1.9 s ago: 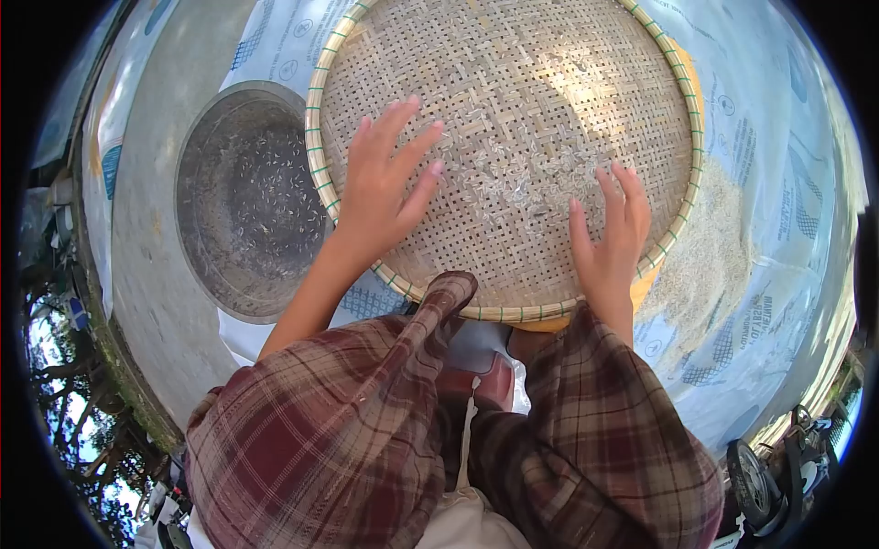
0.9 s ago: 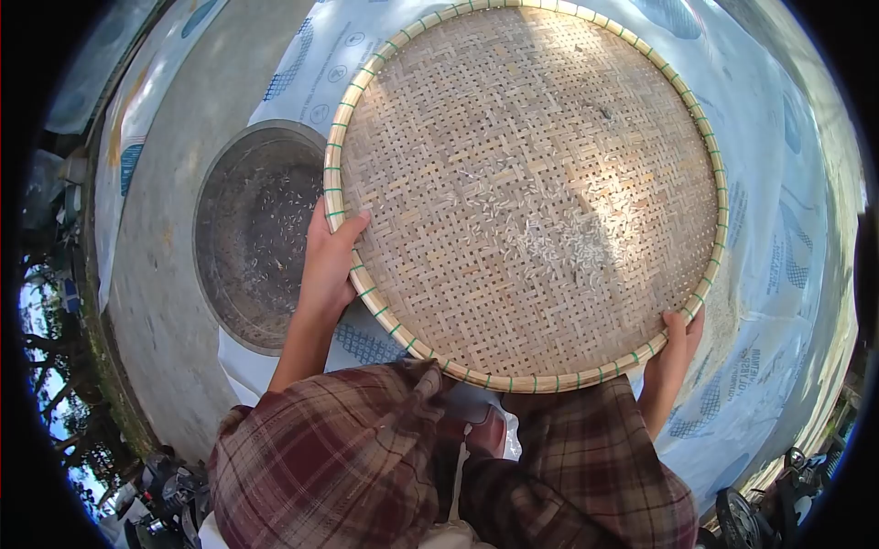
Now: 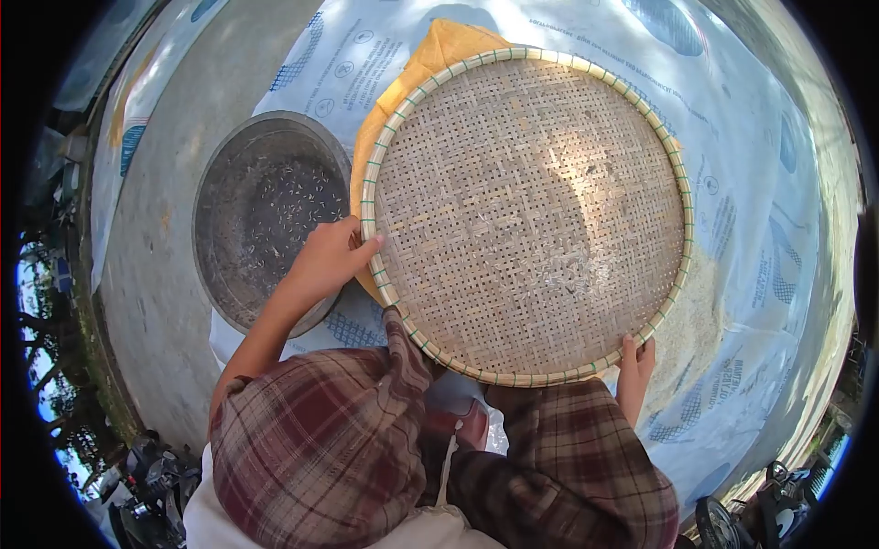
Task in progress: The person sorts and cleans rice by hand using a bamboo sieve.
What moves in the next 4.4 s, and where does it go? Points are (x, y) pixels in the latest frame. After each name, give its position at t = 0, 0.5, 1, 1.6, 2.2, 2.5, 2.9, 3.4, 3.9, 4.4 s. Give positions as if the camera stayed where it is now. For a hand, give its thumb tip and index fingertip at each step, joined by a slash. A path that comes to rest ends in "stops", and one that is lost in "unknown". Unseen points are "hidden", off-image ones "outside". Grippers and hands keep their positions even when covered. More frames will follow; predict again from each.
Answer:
left hand: (376, 243)/(360, 242) (604, 115)/(605, 111) (596, 134)/(595, 130) (599, 111)/(601, 106) (628, 145)/(627, 143) (607, 132)/(604, 126) (286, 181)/(281, 178) (474, 151)/(473, 139) (534, 177)/(545, 172) (388, 114)/(383, 112)
right hand: (634, 335)/(644, 321) (645, 111)/(642, 97) (625, 147)/(625, 134) (641, 158)/(643, 148) (651, 152)/(648, 146) (648, 167)/(648, 157) (620, 262)/(632, 228) (599, 237)/(604, 199) (573, 203)/(572, 173) (616, 241)/(622, 209)

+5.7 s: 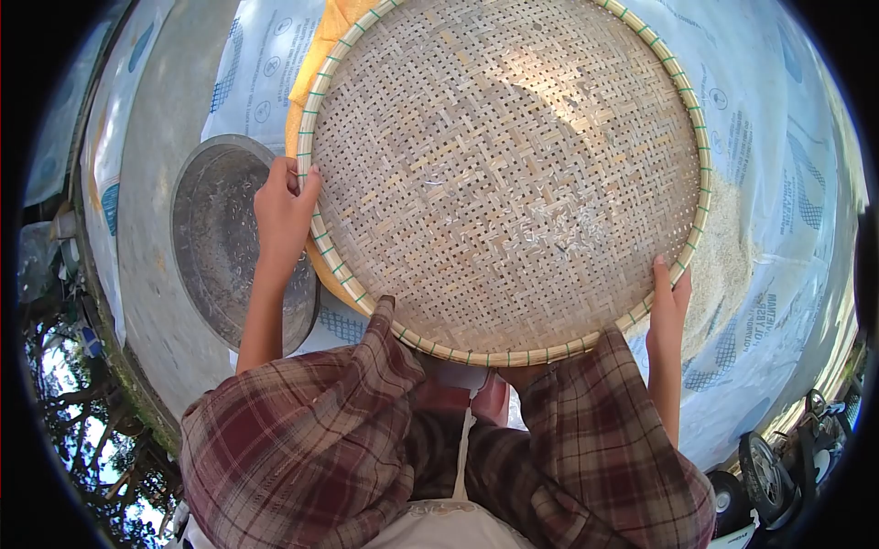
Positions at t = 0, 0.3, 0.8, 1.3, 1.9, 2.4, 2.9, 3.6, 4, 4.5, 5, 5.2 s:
round woven bamboo sieve: (504, 167) (523, 178) (498, 151) (460, 129) (535, 156) (488, 127) (457, 127) (439, 114) (435, 132) (433, 125) (479, 128) (433, 125)
left hand: (318, 169)/(301, 177) (316, 161)/(301, 158) (289, 144)/(277, 128) (264, 135)/(258, 117) (311, 135)/(300, 115) (275, 129)/(267, 115) (258, 131)/(249, 115) (249, 138)/(237, 126) (255, 142)/(244, 130) (251, 137)/(240, 127) (278, 124)/(264, 110) (250, 130)/(240, 120)
right hand: (662, 257)/(665, 242) (657, 263)/(656, 250) (716, 242)/(704, 236) (630, 246)/(632, 234) (739, 248)/(728, 236) (660, 245)/(669, 230) (633, 232)/(645, 201) (632, 223)/(651, 184) (628, 226)/(639, 201) (600, 231)/(624, 192) (705, 223)/(707, 200) (613, 238)/(637, 197)

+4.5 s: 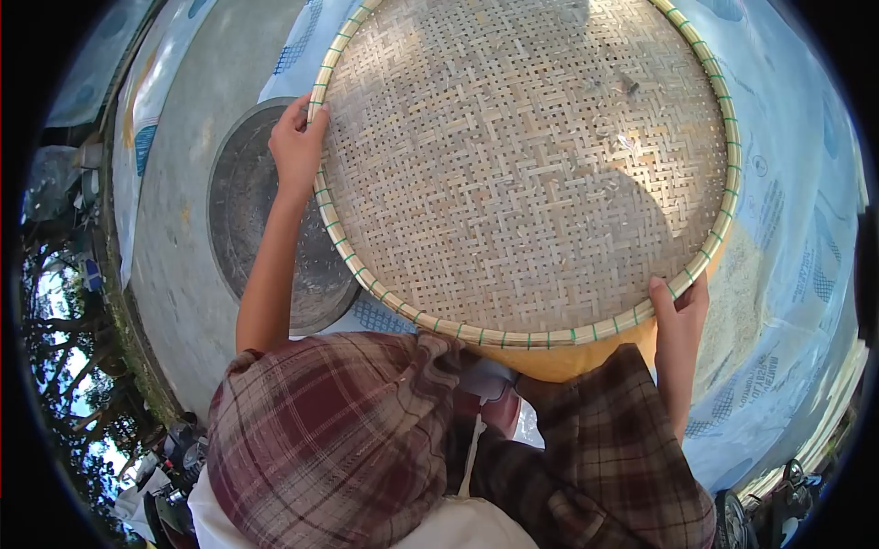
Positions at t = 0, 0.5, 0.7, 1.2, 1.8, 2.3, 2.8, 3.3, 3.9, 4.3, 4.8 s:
round woven bamboo sieve: (526, 145) (573, 164) (528, 147) (573, 187) (548, 170) (566, 171) (532, 159) (559, 186) (561, 185) (569, 186) (519, 164)
left hand: (328, 108)/(315, 95) (371, 103)/(356, 84) (328, 100)/(317, 88) (399, 124)/(384, 103) (379, 132)/(376, 116) (394, 150)/(383, 125) (364, 144)/(361, 127) (392, 154)/(384, 139) (387, 152)/(382, 144) (370, 142)/(364, 151) (326, 123)/(318, 139)
right hand: (655, 278)/(678, 247) (738, 287)/(742, 266) (663, 287)/(687, 253) (713, 304)/(722, 297) (682, 295)/(688, 279) (714, 278)/(713, 262) (677, 275)/(698, 258) (711, 293)/(709, 277) (707, 295)/(706, 280) (734, 298)/(727, 285) (655, 290)/(658, 278)

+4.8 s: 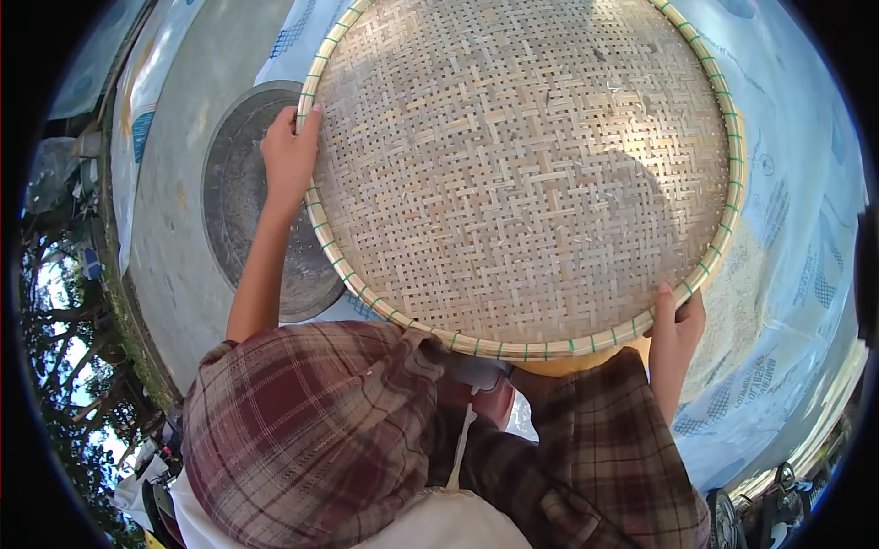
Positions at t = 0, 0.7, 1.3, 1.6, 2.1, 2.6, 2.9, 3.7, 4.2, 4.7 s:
round woven bamboo sieve: (522, 151) (525, 145) (557, 159) (553, 160) (576, 179) stops
handful of white rice: hidden hidden hidden hidden hidden hidden hidden (707, 350) (699, 356) (727, 373)
left hand: (320, 107)/(312, 122) (326, 108)/(321, 115) (363, 126)/(354, 134) (359, 128)/(351, 135) (384, 123)/(368, 131) (637, 147)/(631, 132) (760, 338)/(755, 326) (724, 339)/(722, 335) (712, 341)/(715, 344) (744, 355)/(751, 361)
right hand: (659, 290)/(663, 276) (671, 282)/(685, 260) (696, 296)/(706, 273) (679, 302)/(684, 302) (684, 311)/(684, 315) (712, 365)/(725, 369) (706, 363)/(717, 369) (721, 369)/(718, 351) (715, 377)/(714, 353) (738, 396)/(747, 369)

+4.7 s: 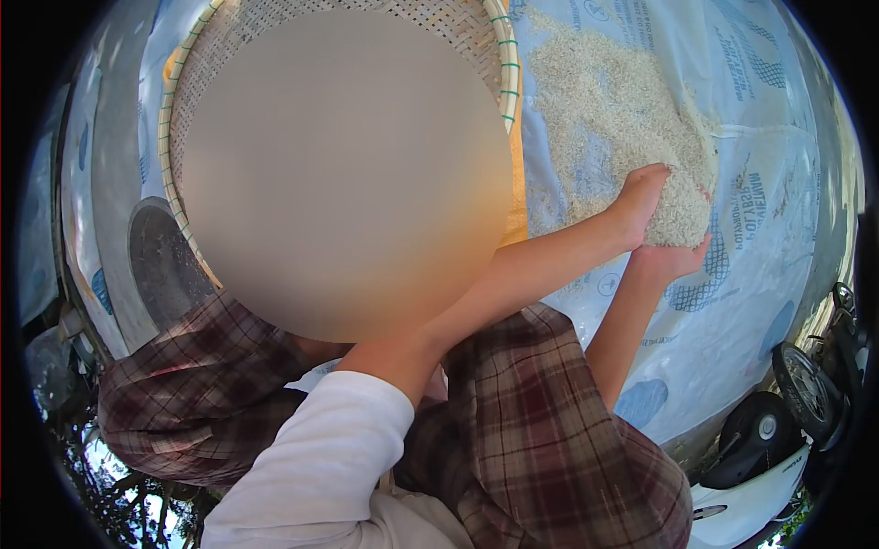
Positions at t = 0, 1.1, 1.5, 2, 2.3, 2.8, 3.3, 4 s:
round woven bamboo sieve: (341, 144) (341, 144) (341, 144) (341, 144) (341, 144) (289, 139) (273, 148) (264, 152)
handful of white rice: (679, 211) (317, 144) (317, 144) (317, 144) (317, 144) (277, 155) (240, 164) (241, 146)
left hand: (674, 172)/(691, 175) (198, 120)/(220, 94) (242, 9)/outside (252, 208)/(262, 160) (165, 224)/(144, 213) (158, 235)/(151, 231) (156, 238)/(138, 227) (154, 244)/(141, 233)
right hand: (706, 231)/(700, 190) (339, 40)/(345, 9) (315, 121)/(323, 57) (302, 150)/(296, 96) (409, 103)/(478, 36) (419, 169)/(449, 133) (406, 189)/(422, 156) (392, 189)/(417, 162)

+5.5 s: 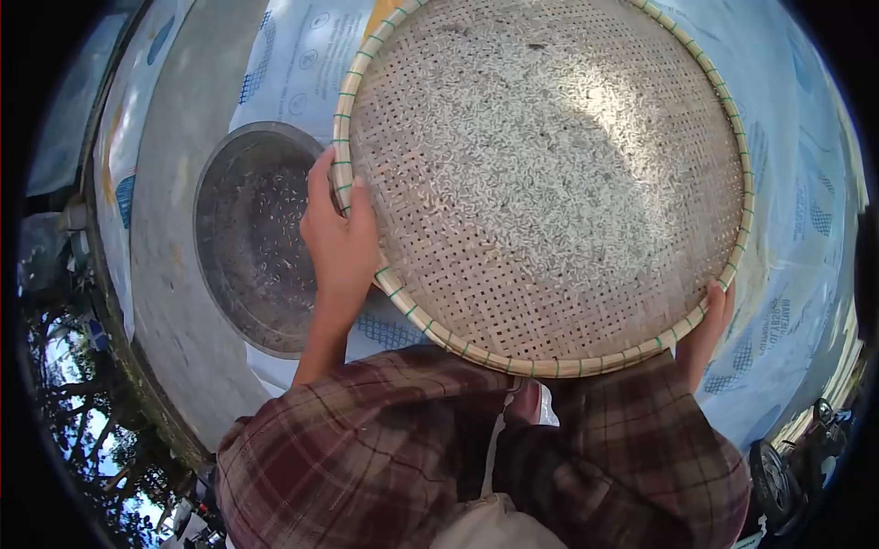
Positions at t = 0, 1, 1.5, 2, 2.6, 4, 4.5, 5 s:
handful of white rice: (555, 158) (569, 171) (556, 168) stops
left hand: (354, 183)/(334, 154) (360, 183)/(339, 152) (530, 63)/(529, 48) (542, 95)/(540, 88) (538, 91)/(531, 88) (456, 73)/(473, 95) (500, 126)/(489, 116) (453, 91)/(469, 95)
right hand: (706, 282)/(710, 256) (670, 297)/(674, 278) (682, 105)/(692, 68) (618, 159)/(626, 116) (641, 167)/(656, 134) (607, 201)/(621, 163) (597, 205)/(614, 165) unknown

